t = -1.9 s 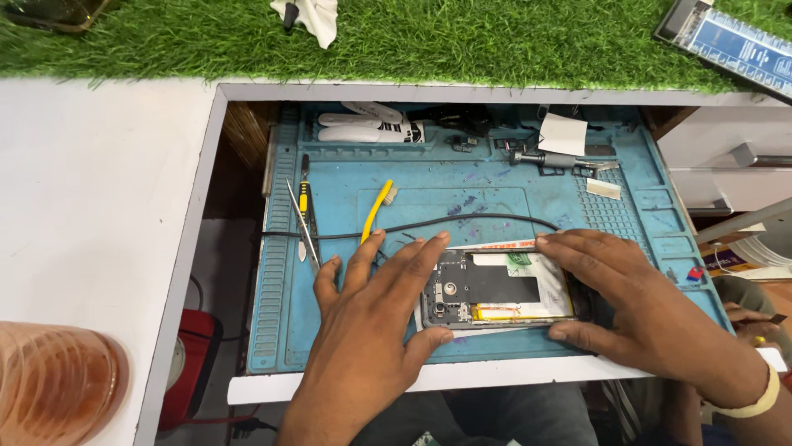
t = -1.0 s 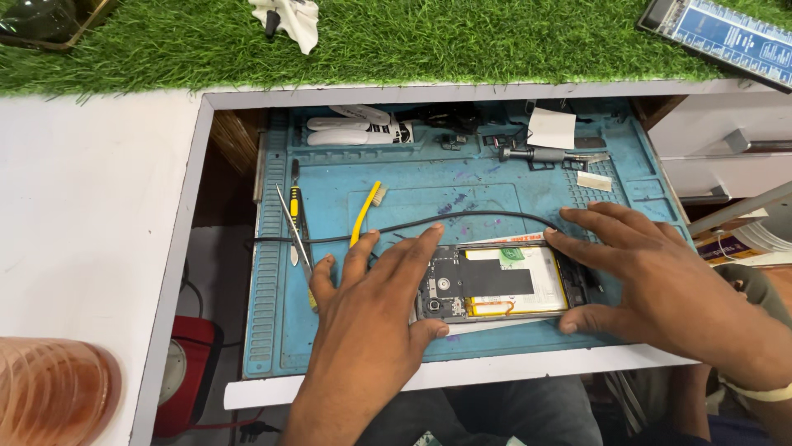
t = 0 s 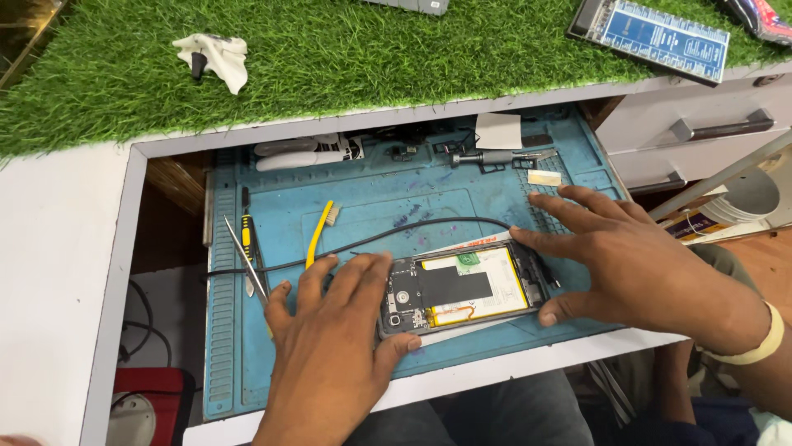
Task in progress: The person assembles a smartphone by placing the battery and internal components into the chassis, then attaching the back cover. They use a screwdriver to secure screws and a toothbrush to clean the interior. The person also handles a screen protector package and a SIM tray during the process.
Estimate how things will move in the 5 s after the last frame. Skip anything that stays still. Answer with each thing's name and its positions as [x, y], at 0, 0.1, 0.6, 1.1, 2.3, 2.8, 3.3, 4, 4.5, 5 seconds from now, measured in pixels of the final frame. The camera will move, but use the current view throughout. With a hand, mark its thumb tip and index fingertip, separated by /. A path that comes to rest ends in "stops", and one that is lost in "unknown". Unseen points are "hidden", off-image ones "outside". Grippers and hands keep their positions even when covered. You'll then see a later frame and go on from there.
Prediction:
white and orange MOVIQ screen package: [455, 292] [455, 292] [455, 292] [455, 292] [455, 292] [455, 292] [455, 292] [455, 292] [455, 292] [439, 295]
left hand: [416, 343]/[382, 249] [417, 344]/[385, 262] [422, 347]/[389, 255] [436, 339]/[406, 247] [453, 339]/[422, 254] [452, 339]/[421, 242] [420, 349]/[389, 250] [419, 348]/[371, 249] [412, 343]/[360, 245] [403, 345]/[363, 261]
right hand: [546, 327]/[513, 233] [549, 323]/[514, 231] [552, 322]/[517, 233] [552, 319]/[516, 233] [545, 319]/[516, 237] [517, 327]/[491, 235] [506, 325]/[484, 242] [501, 326]/[454, 240] [476, 329]/[408, 227] [476, 336]/[434, 248]

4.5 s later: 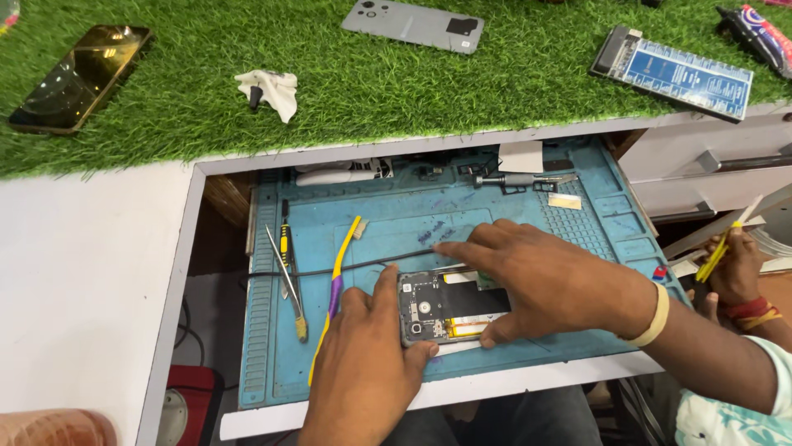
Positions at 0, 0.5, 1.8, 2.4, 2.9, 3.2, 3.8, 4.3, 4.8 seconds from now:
opened smartphone with exposed battery: [476, 304] [479, 307] [554, 311] [555, 326] [555, 338] [538, 348] [545, 380] [542, 376] [539, 372]
white and orange MOVIQ screen package: [468, 316] [457, 310] [560, 295] [569, 314] [556, 320] [545, 321] [538, 341] [570, 342] [572, 345]
left hand: [431, 354]/[385, 257] [422, 356]/[387, 273] [528, 333]/[516, 298] [531, 350]/[532, 322] [511, 361]/[513, 322] [540, 361]/[526, 300] [556, 391]/[503, 272] [573, 369]/[544, 261] [578, 367]/[542, 250]
right hand: [494, 344]/[431, 242] [494, 351]/[456, 264] [600, 286]/[573, 273] [597, 318]/[592, 292] [609, 328]/[586, 304] [591, 330]/[580, 292] [595, 380]/[613, 330] [612, 390]/[618, 339] [611, 383]/[614, 330]

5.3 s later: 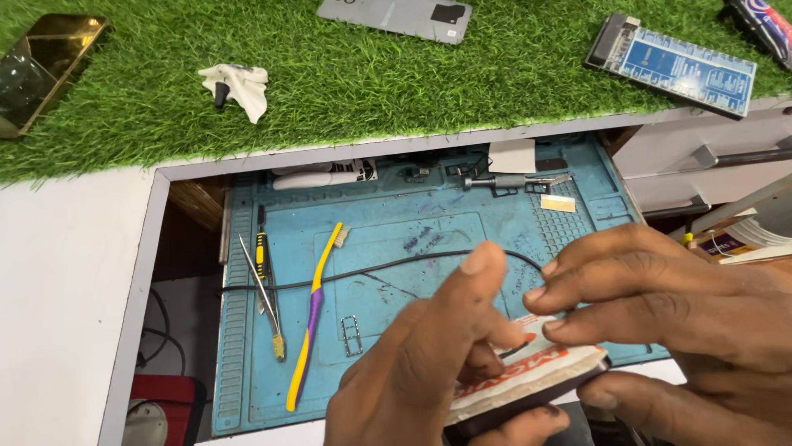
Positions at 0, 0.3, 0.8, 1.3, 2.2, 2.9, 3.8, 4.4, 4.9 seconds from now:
opened smartphone with exposed battery: [526, 400] [527, 387] [508, 324] [490, 297] [511, 337] [503, 444] hidden hidden hidden
white and orange MOVIQ screen package: [526, 372] [547, 359] [509, 298] [495, 254] [517, 300] [497, 403] [543, 416] [526, 424] [539, 410]
left hand: [565, 407]/[489, 259] [572, 385]/[525, 316] [513, 358]/[461, 296] [461, 279]/[446, 235] [478, 348]/[458, 296] [448, 402]/[431, 380] [525, 433]/[500, 416] [507, 444]/[485, 421] outside
right hand: [591, 390]/[559, 328] [576, 386]/[561, 335] [547, 300]/[539, 275] [563, 240]/[537, 226] [590, 335]/[637, 290] outside/[566, 410] outside/[568, 425] [581, 415]/[587, 366] [593, 407]/[582, 394]

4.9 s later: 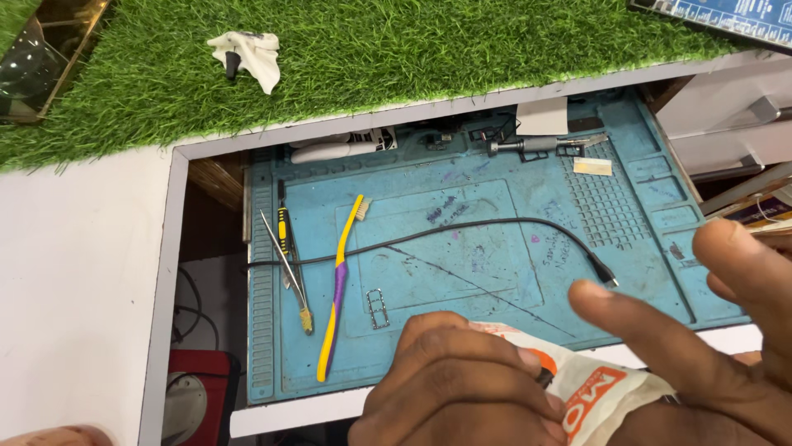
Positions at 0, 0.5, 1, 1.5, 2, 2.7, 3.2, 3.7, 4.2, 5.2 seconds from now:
opened smartphone with exposed battery: hidden hidden [462, 289] [453, 240] [487, 246] [500, 260] [483, 275] [481, 274] [479, 276] [482, 269]
white and orange MOVIQ screen package: [575, 382] [567, 375] [449, 236] [400, 197] [428, 237] [465, 294] [455, 316] stops
left hand: [559, 434]/[547, 425] [556, 409]/[530, 375] [455, 281]/[420, 206] [408, 221]/[412, 200] [384, 241]/[412, 219] [425, 272]/[411, 229] [423, 305]/[385, 249] [427, 295]/[398, 243] [433, 292]/[392, 229] [413, 280]/[386, 238]
right hand: [634, 378]/[623, 366] [569, 397]/[585, 370] [516, 299]/[527, 228] [456, 314]/[485, 204] [503, 300]/[501, 207] [539, 310]/[505, 232] [522, 323]/[479, 240] [520, 322]/[480, 249] [522, 320]/[482, 243] [518, 315]/[482, 239]

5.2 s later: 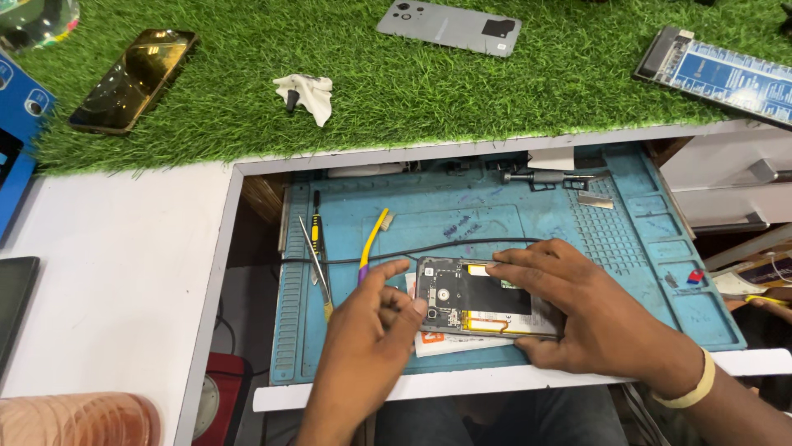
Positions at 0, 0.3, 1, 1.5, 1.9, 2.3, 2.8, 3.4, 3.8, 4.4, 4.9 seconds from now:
opened smartphone with exposed battery: [493, 299] [492, 297] [509, 256] [503, 250] [558, 286] [596, 300] [592, 305] [558, 281] [588, 283] [592, 280] [507, 302]
white and orange MOVIQ screen package: [470, 334] [470, 334] [493, 279] [494, 259] [540, 306] [560, 316] [562, 320] [404, 246] [392, 230] [430, 235] [430, 235]
left hand: [428, 303]/[405, 262] [433, 322]/[368, 242] [460, 296]/[366, 199] [565, 326]/[478, 195] [571, 331]/[507, 214] [575, 330]/[522, 230] [570, 328]/[519, 232] [454, 275]/[383, 195] [401, 227]/[390, 205] [464, 299]/[460, 245] [448, 288]/[436, 256]
right hand: [524, 346]/[493, 270] [524, 346]/[496, 271] [524, 325]/[510, 238] [540, 346]/[513, 259] [638, 360]/[612, 281] [654, 363]/[636, 294] [649, 376]/[626, 294] [670, 284]/[674, 237] [720, 285]/[718, 244] [741, 293]/[739, 249] [615, 322]/[622, 282]

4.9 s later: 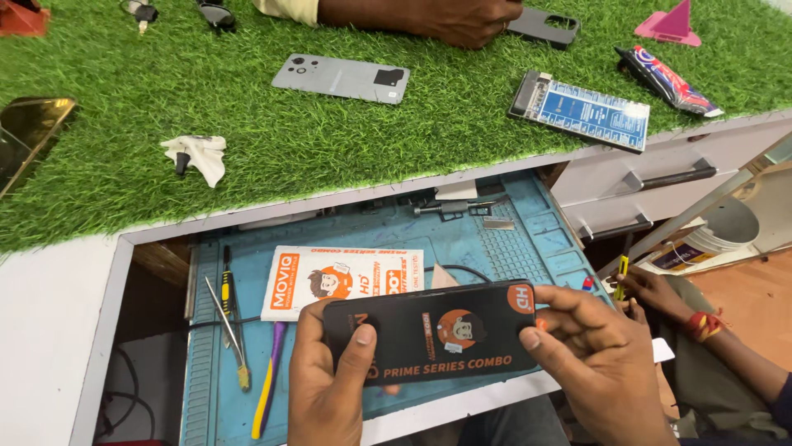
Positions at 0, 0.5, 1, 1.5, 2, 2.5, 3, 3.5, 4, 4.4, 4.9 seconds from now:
opened smartphone with exposed battery: [431, 333] [500, 335] [485, 334] [408, 349] [381, 345] [387, 340] [379, 322] [390, 310] [383, 316] [382, 318] [380, 323]
left hand: [368, 331]/[357, 298] [440, 329]/[407, 285] [427, 325]/[369, 266] [305, 324]/[340, 264] [284, 338]/[333, 264] [308, 330]/[351, 264] [284, 311]/[313, 259] [396, 301]/[301, 265] [400, 299]/[298, 268] [398, 305]/[298, 267] [391, 306]/[304, 268]
right hand: [531, 336]/[534, 296] [534, 335]/[534, 310] [521, 361]/[536, 343] [510, 442]/[499, 350] outside/[385, 349] [386, 362]/[366, 310] [410, 391]/[399, 313] [434, 342]/[428, 316] [508, 228]/[508, 220] [512, 230]/[516, 219] [509, 236]/[521, 229]

